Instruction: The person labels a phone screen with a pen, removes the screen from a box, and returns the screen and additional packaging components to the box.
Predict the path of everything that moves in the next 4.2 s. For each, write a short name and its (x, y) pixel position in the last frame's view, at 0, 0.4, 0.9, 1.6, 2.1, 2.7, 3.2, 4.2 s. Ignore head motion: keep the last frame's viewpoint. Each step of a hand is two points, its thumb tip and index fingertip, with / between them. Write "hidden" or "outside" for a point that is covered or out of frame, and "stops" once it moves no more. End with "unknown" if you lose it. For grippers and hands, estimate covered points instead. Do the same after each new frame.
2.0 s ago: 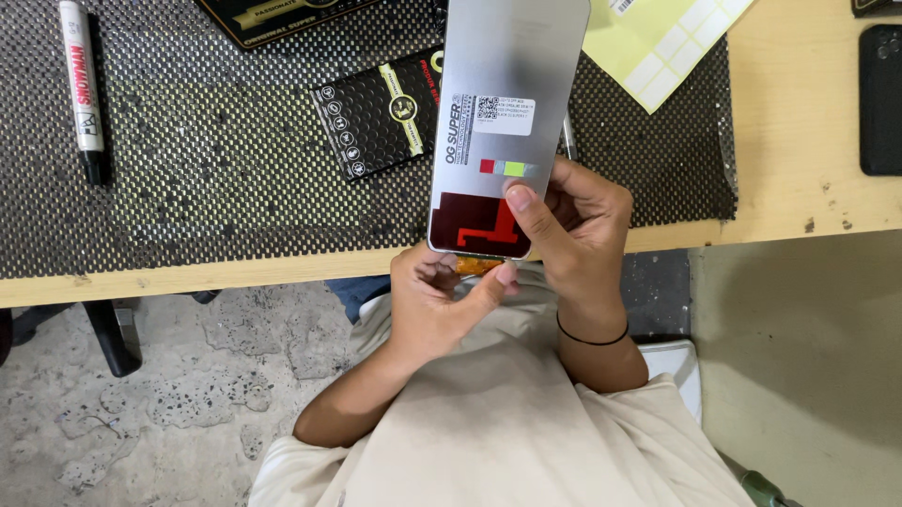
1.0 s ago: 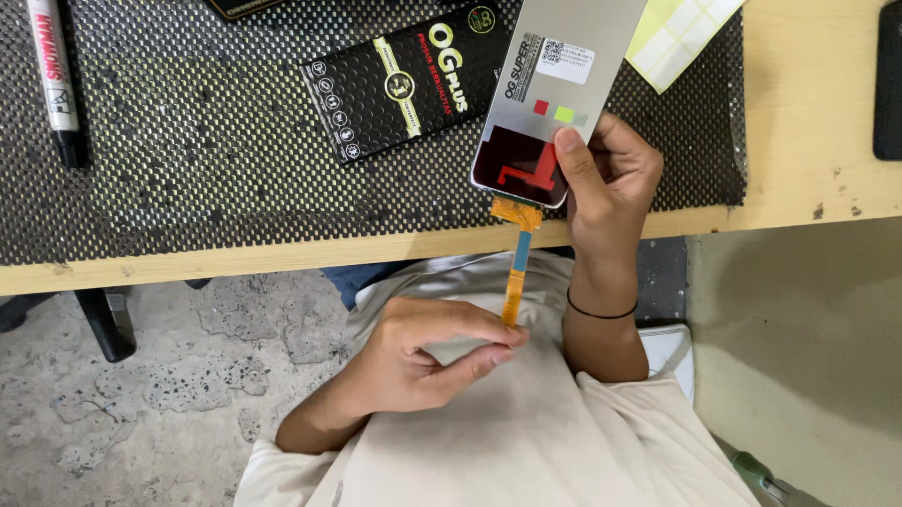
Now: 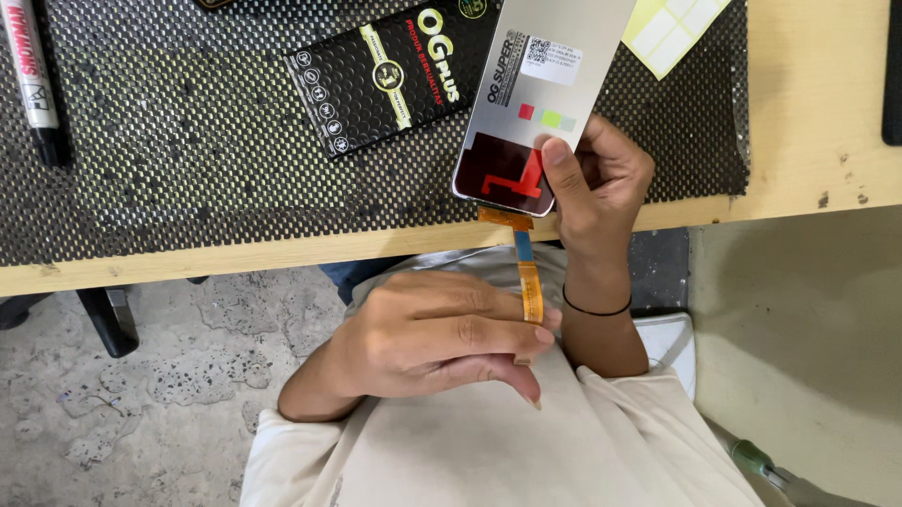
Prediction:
phone screen with silver back and orange flex cable: (536, 85) (459, 153) (436, 214) (440, 202) (498, 161) (403, 139) (422, 146) (427, 154)
clear pen with black grip: (571, 108) (571, 108) (571, 108) (571, 108) (571, 108) (596, 102) (614, 110) (614, 110)
left hand: (539, 397)/(542, 344) (498, 281)/(511, 291) (492, 314)/(483, 290) (487, 280)/(494, 299) (413, 313)/(360, 227) (402, 179)/(393, 140) (422, 182)/(417, 152) (432, 193)/(420, 153)
right hand: (550, 141)/(541, 144) (519, 199)/(482, 180) (490, 216)/(506, 263) (492, 223)/(464, 246) (518, 226)/(512, 239) (578, 121)/(586, 98) outside outside

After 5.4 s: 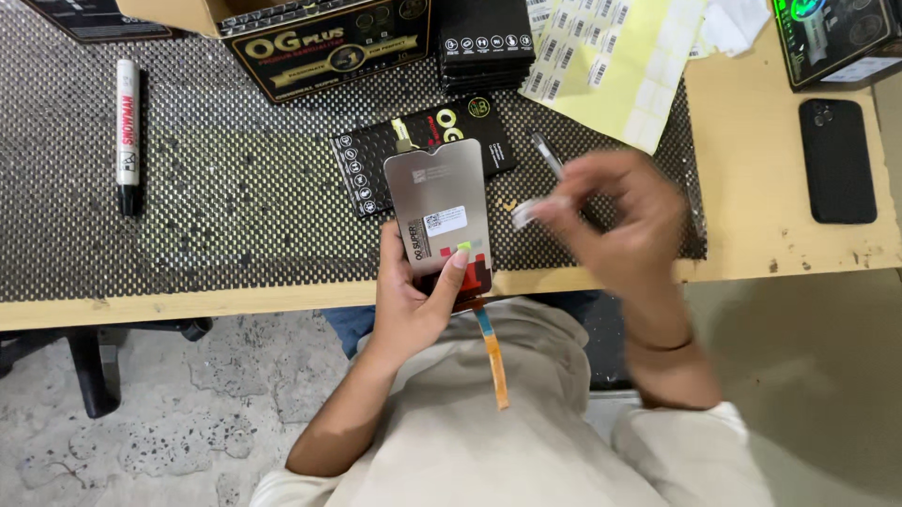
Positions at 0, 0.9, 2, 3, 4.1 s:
phone screen with silver back and orange flex cable: (441, 223) (461, 234) (430, 244) stops
clear pen with black grip: (558, 172) (558, 172) (586, 278) (523, 272) (520, 272)
small white barcode sticker: (526, 213) (462, 222) (426, 229) (430, 234) (430, 235)
left hand: (462, 254)/(437, 224) (473, 271)/(453, 248) (437, 248)/(431, 238) stops
right hand: (530, 206)/(564, 176) (435, 220)/(516, 152) (520, 264)/(557, 265) (460, 222)/(478, 253) (467, 221)/(482, 252)

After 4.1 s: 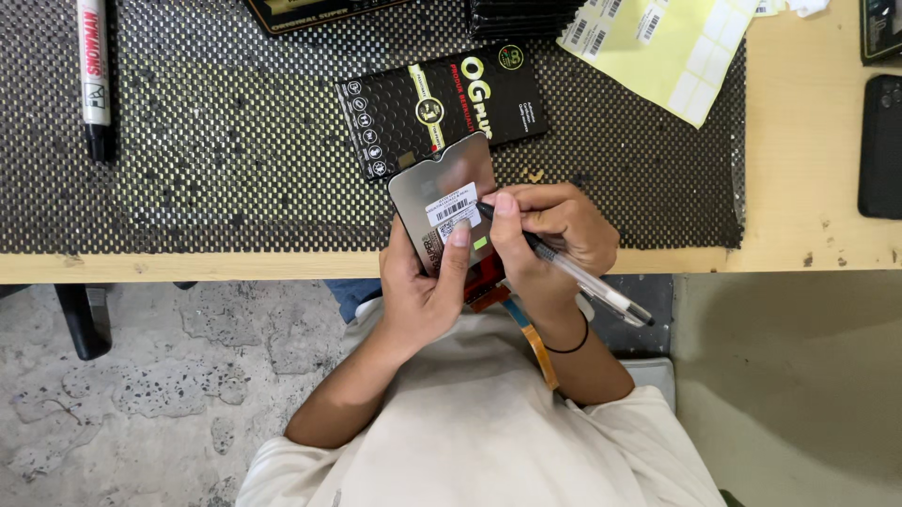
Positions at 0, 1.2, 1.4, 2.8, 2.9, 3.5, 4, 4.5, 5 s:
phone screen with silver back and orange flex cable: (451, 214) (454, 216) (481, 225) outside outside hidden hidden hidden hidden
clear pen with black grip: (567, 265) (623, 122) (697, 137) stops
black OG Plus screen sleeve: (443, 108) (443, 108) (443, 108) (464, 36) (459, 39) outside outside outside hidden
black OG Plus screen sleeve: outside outside outside outside outside outside outside outside (502, 32)
small white barcode sticker: (451, 206) (451, 202) (483, 203) hidden hidden hidden hidden hidden hidden
left hand: (462, 225)/(452, 203) (461, 223)/(447, 194) (482, 231)/(470, 202) (542, 74)/outside (522, 73)/outside outside outside (583, 126)/outside (511, 90)/outside
right hand: (496, 192)/(510, 229) (606, 140)/(660, 114) (588, 156)/(647, 90) outside (568, 27)/outside outside outside (475, 159)/(483, 107) (610, 26)/(593, 39)

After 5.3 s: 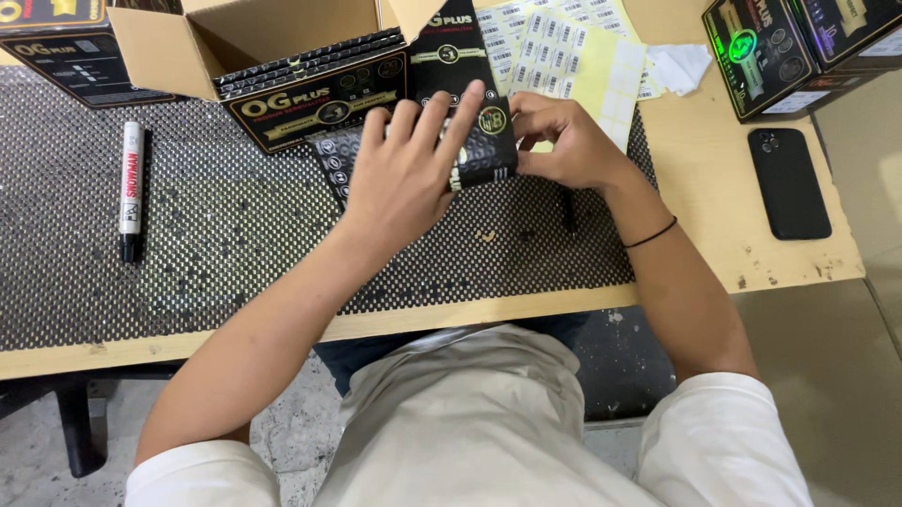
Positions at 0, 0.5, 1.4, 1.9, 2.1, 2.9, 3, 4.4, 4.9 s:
phone screen with silver back and printed front film: hidden (586, 67) (524, 109) (407, 45) (390, 34) (422, 43) (429, 40) (418, 46) (423, 45)
black OG Plus screen sleeve: (420, 152) (435, 167) (436, 194) stops
left hand: (447, 188)/(476, 86) (505, 225)/(461, 110) (508, 200)/(509, 152) (444, 123)/(419, 78) (432, 104)/(388, 41) (447, 123)/(415, 64) (451, 125)/(416, 60) (452, 116)/(413, 55) (450, 116)/(418, 60)
right hand: (498, 160)/(489, 147) (681, 7)/(661, 28) (585, 54)/(580, 56) (505, 180)/(501, 175) (581, 131)/(571, 133) (643, 114)/(629, 107) (638, 113)/(627, 108) (617, 126)/(608, 117) (618, 111)/(605, 111)

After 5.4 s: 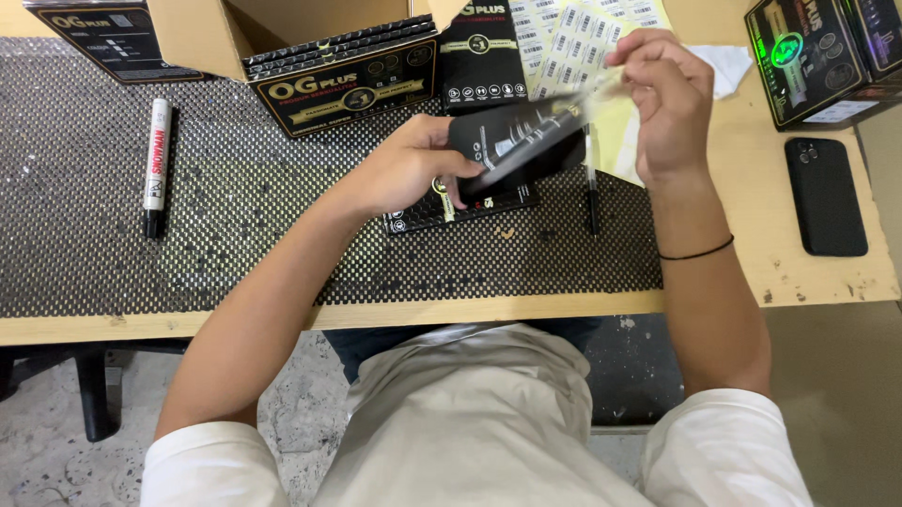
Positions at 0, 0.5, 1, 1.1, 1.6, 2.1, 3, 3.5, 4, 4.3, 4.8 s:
phone screen with silver back and printed front film: (519, 144) (497, 139) (485, 146) (485, 144) (503, 117) (494, 51) (480, 59) (492, 60) (506, 64) (512, 72) (513, 77)
left hand: (479, 168)/(490, 171) (432, 93)/(452, 127) (419, 81)/(417, 129) (418, 81)/(417, 129) (451, 104)/(456, 142) (455, 120)/(457, 85) (450, 125)/(449, 50) (461, 127)/(461, 51) (471, 127)/(474, 64) (477, 134)/(479, 67) (468, 127)/(474, 67)
right hand: (633, 69)/(623, 79) (612, 81)/(613, 100) (602, 113)/(599, 121) (606, 112)/(600, 118) (627, 77)/(626, 84) (624, 69)/(620, 63) (622, 79)/(623, 86) (653, 45)/(651, 56) (505, 138)/(482, 123) (560, 86)/(546, 63) (626, 81)/(619, 12)

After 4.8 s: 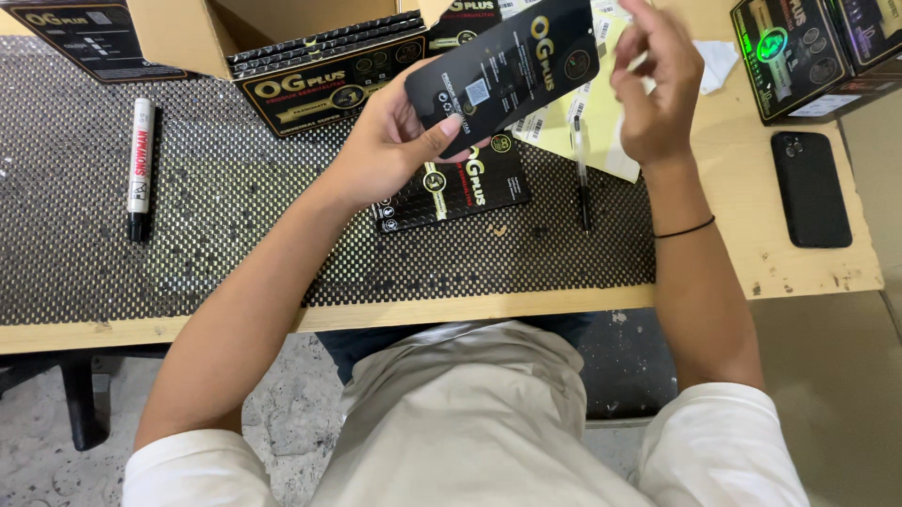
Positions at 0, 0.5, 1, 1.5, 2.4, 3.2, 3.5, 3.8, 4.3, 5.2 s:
phone screen with silver back and printed front film: (505, 73) (550, 108) (493, 79) (481, 55) (483, 56) (540, 130) (542, 141) (545, 143) (528, 131) (562, 86)
left hand: (459, 125)/(465, 63) (440, 96)/(487, 85) (467, 122)/(466, 95) (444, 124)/(478, 69) (441, 122)/(474, 105) (533, 232)/(546, 226) (496, 238)/(468, 271) (500, 238)/(499, 262) (527, 223)/(538, 230) (534, 211)/(545, 200)
right hand: (617, 77)/(609, 7) (605, 83)/(618, 76) (519, 106)/(574, 14) (490, 141)/(502, 141) (530, 146)/(510, 97) (568, 177)/(557, 184) (573, 179)/(577, 199) (574, 182)/(571, 189) (561, 172)/(549, 182) (577, 138)/(569, 153)

